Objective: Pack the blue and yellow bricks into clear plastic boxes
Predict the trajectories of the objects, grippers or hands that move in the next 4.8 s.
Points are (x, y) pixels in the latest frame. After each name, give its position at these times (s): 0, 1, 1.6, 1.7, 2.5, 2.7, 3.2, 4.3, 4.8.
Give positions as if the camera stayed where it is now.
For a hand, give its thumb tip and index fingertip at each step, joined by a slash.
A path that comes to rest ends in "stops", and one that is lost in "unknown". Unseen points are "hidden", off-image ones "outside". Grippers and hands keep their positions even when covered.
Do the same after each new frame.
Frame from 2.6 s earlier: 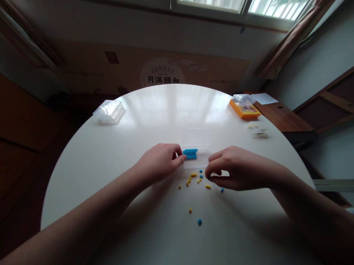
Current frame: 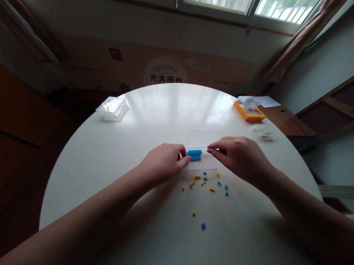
small blue brick: (226, 187) hidden hidden hidden hidden hidden (206, 158) (201, 156) (201, 154)
right hand: (212, 151)/(210, 151) (232, 180)/(237, 185) (234, 184)/(239, 190) (236, 183)/(239, 190) (220, 160)/(219, 160) (212, 159)/(211, 160) (214, 156)/(209, 159) (206, 156)/(206, 158) (205, 155)/(205, 155)

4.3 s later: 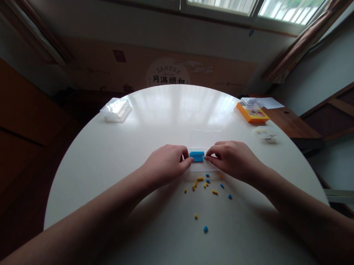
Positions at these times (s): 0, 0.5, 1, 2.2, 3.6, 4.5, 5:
small blue brick: (207, 175) (207, 175) (207, 175) hidden (205, 158) stops
right hand: (209, 158)/(208, 160) (208, 156)/(207, 157) (210, 154)/(208, 155) (223, 178)/(226, 185) (211, 158)/(209, 160) (209, 157)/(208, 158) (207, 157)/(206, 158)

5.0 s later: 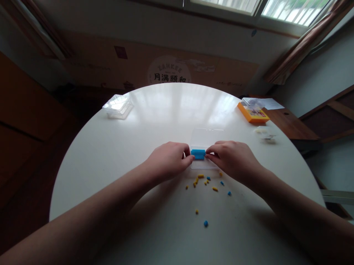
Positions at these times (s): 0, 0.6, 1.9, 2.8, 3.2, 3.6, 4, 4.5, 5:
small blue brick: (209, 178) (209, 178) (207, 157) stops
right hand: (208, 155)/(207, 156) (214, 176)/(211, 179) (212, 158)/(210, 159) (209, 156)/(210, 159) stops

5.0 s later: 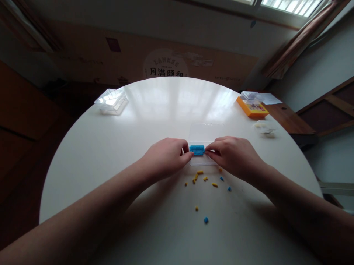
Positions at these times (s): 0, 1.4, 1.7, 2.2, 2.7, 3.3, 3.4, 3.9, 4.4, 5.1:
small blue brick: (206, 220) (206, 220) hidden hidden hidden hidden hidden (209, 155) (208, 155) (205, 153)
right hand: (209, 152)/(207, 153) (217, 203)/(226, 211) (220, 222)/(220, 226) (214, 229)/(216, 233) (217, 225)/(215, 228) (222, 156)/(219, 157) (219, 151)/(215, 152) (212, 155)/(208, 157) (212, 154)/(209, 156) (209, 153)/(207, 154)

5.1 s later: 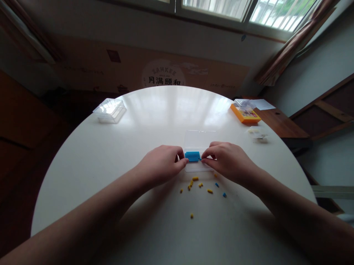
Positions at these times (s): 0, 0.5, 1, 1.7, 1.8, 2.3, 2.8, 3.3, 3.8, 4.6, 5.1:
small blue brick: (217, 185) (217, 185) (217, 185) (212, 169) (211, 167) (208, 158) (203, 162) (202, 162) (201, 160) (200, 160) hidden
right hand: (205, 160)/(203, 161) (204, 159)/(202, 160) (218, 160)/(215, 160) (224, 184)/(227, 191) (221, 183)/(225, 191) (211, 159)/(207, 161) (209, 161)/(205, 164) (206, 161)/(204, 163) (205, 161)/(204, 162) (204, 161)/(205, 163) (214, 160)/(213, 161)

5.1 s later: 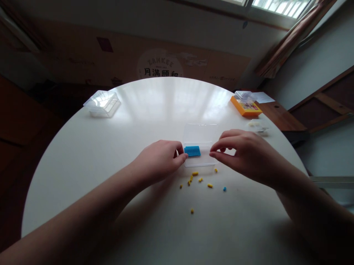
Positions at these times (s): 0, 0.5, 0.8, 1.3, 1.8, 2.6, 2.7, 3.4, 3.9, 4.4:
small blue brick: (225, 189) hidden hidden hidden (205, 154) hidden hidden hidden hidden hidden
right hand: (214, 155)/(213, 155) (233, 184)/(239, 195) (216, 166)/(212, 170) (209, 153)/(207, 156) (209, 153)/(207, 156) (190, 148)/(188, 149) (190, 149)/(188, 150) (198, 149)/(191, 147) (194, 152)/(186, 150) (192, 153)/(187, 152)

